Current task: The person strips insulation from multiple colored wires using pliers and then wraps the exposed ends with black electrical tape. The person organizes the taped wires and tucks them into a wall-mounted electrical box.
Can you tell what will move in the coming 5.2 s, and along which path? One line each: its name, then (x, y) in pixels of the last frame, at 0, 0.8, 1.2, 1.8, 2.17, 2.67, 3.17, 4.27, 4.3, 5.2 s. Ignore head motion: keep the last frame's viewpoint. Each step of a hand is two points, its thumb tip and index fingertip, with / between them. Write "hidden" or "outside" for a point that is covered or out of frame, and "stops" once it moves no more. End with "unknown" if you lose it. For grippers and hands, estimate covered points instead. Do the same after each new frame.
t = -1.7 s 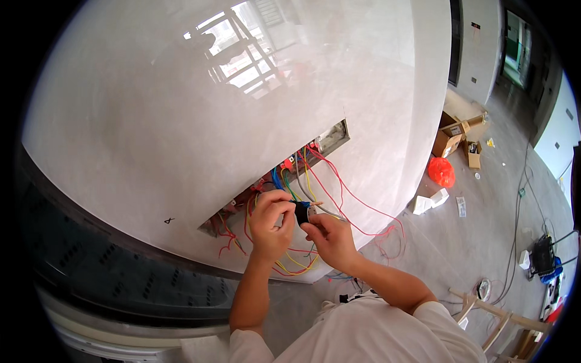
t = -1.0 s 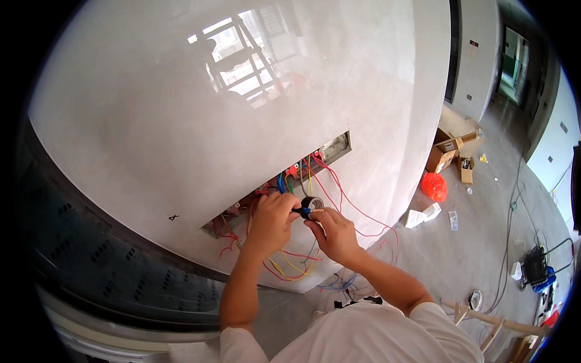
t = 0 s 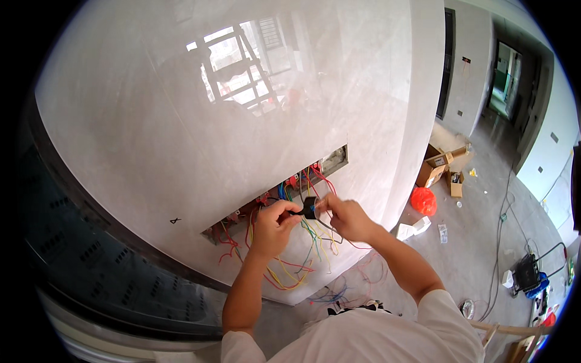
black electrical tape roll: (310, 208) (314, 216) (313, 211) (328, 218) (331, 226) (328, 196) (338, 214) (320, 201) (317, 199) (318, 189)
left hand: (299, 218)/(297, 211) (304, 217)/(304, 210) (302, 219)/(304, 214) (309, 218)/(309, 213) (307, 219)/(307, 215) (307, 222)/(308, 219) (304, 221)/(304, 218) (306, 209)/(303, 205) (305, 210)/(303, 206) (313, 216)/(310, 213)
right hand: (337, 217)/(326, 208) (343, 227)/(336, 219) (339, 230)/(337, 217) (350, 222)/(339, 218) (351, 231)/(345, 230) (348, 208)/(344, 204) (352, 222)/(358, 219) (323, 212)/(322, 191) (322, 210)/(320, 189) (339, 202)/(328, 187)

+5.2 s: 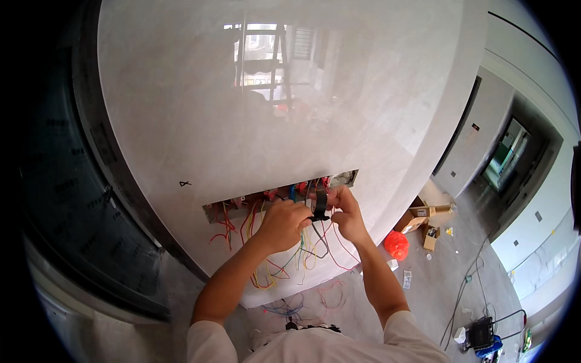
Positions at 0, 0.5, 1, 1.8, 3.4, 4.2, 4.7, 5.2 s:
black electrical tape roll: (320, 201) (320, 230) (327, 216) (327, 239) (318, 203) (317, 214) (306, 222) (305, 218)
blue wire bundle with taped end: (301, 213) (299, 212) (300, 214) (296, 213) (294, 208) (294, 213) (290, 208) (298, 206)
left hand: (309, 224)/(308, 221) (306, 223)/(304, 219) (307, 223)/(305, 220) (303, 223)/(302, 221) (307, 213)/(302, 209) (306, 214)/(301, 209) (297, 214)/(296, 209) (308, 218)/(301, 198)
right hand: (335, 219)/(331, 201) (341, 240)/(335, 235) (344, 224)/(341, 222) (349, 244)/(345, 241) (323, 220)/(333, 195) (322, 211)/(335, 206) (311, 228)/(315, 210) (308, 237)/(313, 230)

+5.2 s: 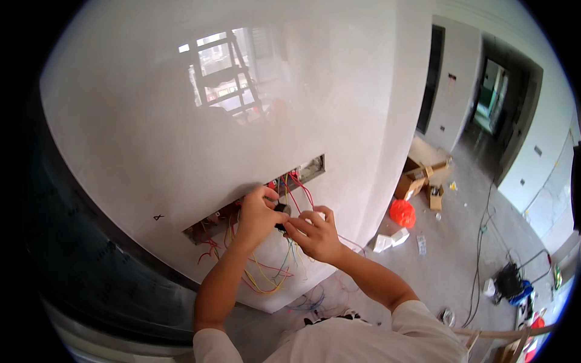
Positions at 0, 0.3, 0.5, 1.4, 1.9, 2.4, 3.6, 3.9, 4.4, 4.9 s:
black electrical tape roll: (281, 216) (268, 211) (267, 232) (279, 206) (279, 235) (288, 219) (285, 197) (290, 204) (294, 222) (289, 212)
blue wire bundle with taped end: (271, 206) (279, 221) (269, 216) (281, 222) (279, 219) (279, 216) (278, 217) (276, 211) stops
left hand: (285, 216)/(274, 197) (270, 227)/(251, 206) (272, 243)/(258, 225) (273, 217)/(266, 193) (272, 238)/(264, 221) (291, 231)/(283, 212) (279, 220)/(280, 218) (281, 217)/(282, 217) stops
right hand: (289, 234)/(291, 227) (289, 228)/(294, 220) (289, 221)/(295, 215) (296, 234)/(299, 226) (301, 221)/(306, 217) (310, 205)/(295, 199) (289, 192)/(291, 184) (299, 211)/(302, 199) (308, 226)/(308, 216) (320, 229)/(308, 216)

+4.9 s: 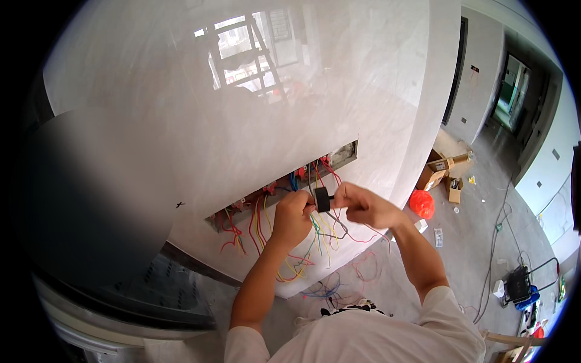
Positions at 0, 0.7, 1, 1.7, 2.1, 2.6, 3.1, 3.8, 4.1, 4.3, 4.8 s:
black electrical tape roll: (321, 200) (320, 192) (331, 212) (332, 188) (343, 213) (329, 191) (335, 198) (330, 187) (335, 208) (331, 193) (331, 191)
blue wire bundle with taped end: (303, 200) (300, 200) (308, 199) (315, 200) (315, 198) (307, 201) stops
left hand: (310, 206)/(310, 200) (313, 207)/(312, 199) (320, 205)/(320, 199) (325, 208)/(324, 206) (327, 204)/(325, 202) (320, 212)/(321, 205) (320, 211)/(321, 204) (320, 208)/(320, 203) (321, 209)/(321, 205) stops
right hand: (352, 219)/(342, 206) (351, 214)/(347, 198) (351, 219)/(351, 214) (356, 203)/(356, 183) (358, 226)/(360, 217) (349, 202)/(350, 189) (356, 206)/(349, 201) (345, 204)/(349, 197) (355, 212)/(352, 211) (347, 204)/(352, 201) (343, 195)/(345, 188)

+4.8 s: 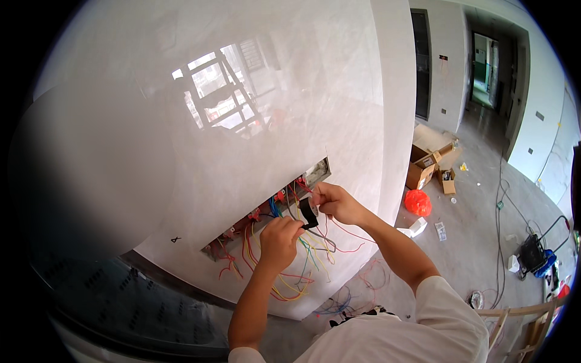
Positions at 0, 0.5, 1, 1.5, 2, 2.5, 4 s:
black electrical tape roll: (309, 210) (317, 225) (317, 231) (307, 218) (306, 216) (311, 206) (342, 288)
left hand: (304, 230)/(301, 226) (305, 224)/(301, 222) (303, 223)/(300, 220) (299, 224)/(296, 222) (299, 223)/(295, 222) (320, 234)/(302, 218) (336, 298)/(327, 282)
right hand: (321, 211)/(321, 204) (326, 229)/(329, 221) (338, 239)/(334, 234) (332, 232)/(331, 220) (328, 230)/(327, 222) (307, 221)/(311, 208) (345, 299)/(345, 294)

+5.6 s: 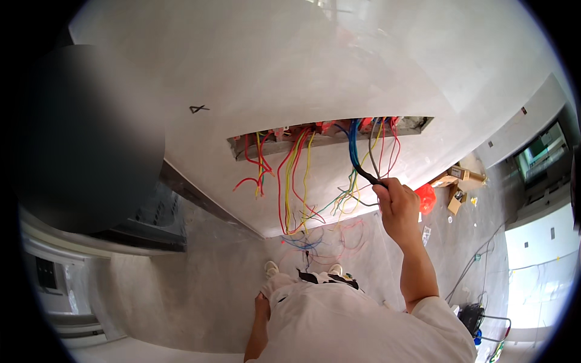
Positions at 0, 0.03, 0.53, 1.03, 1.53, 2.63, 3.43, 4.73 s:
blue wire bundle with taped end: (360, 172) (358, 171) (336, 168) (318, 158) (292, 143) (327, 134) (331, 124) (320, 120)
left hand: (268, 293)/(269, 293) (266, 294)/(267, 295) (275, 244)/(271, 241) (339, 163)/(339, 160) (322, 149)/(311, 133) (341, 134)/(328, 130) (333, 152)/(338, 133) (331, 138)/(338, 123)
right hand: (374, 187)/(381, 187) (373, 188)/(379, 188) (356, 189)/(351, 198) (342, 191)/(340, 182) (358, 169)/(361, 149) (355, 145)/(356, 136) (342, 128)/(356, 123) (340, 134)/(339, 122)

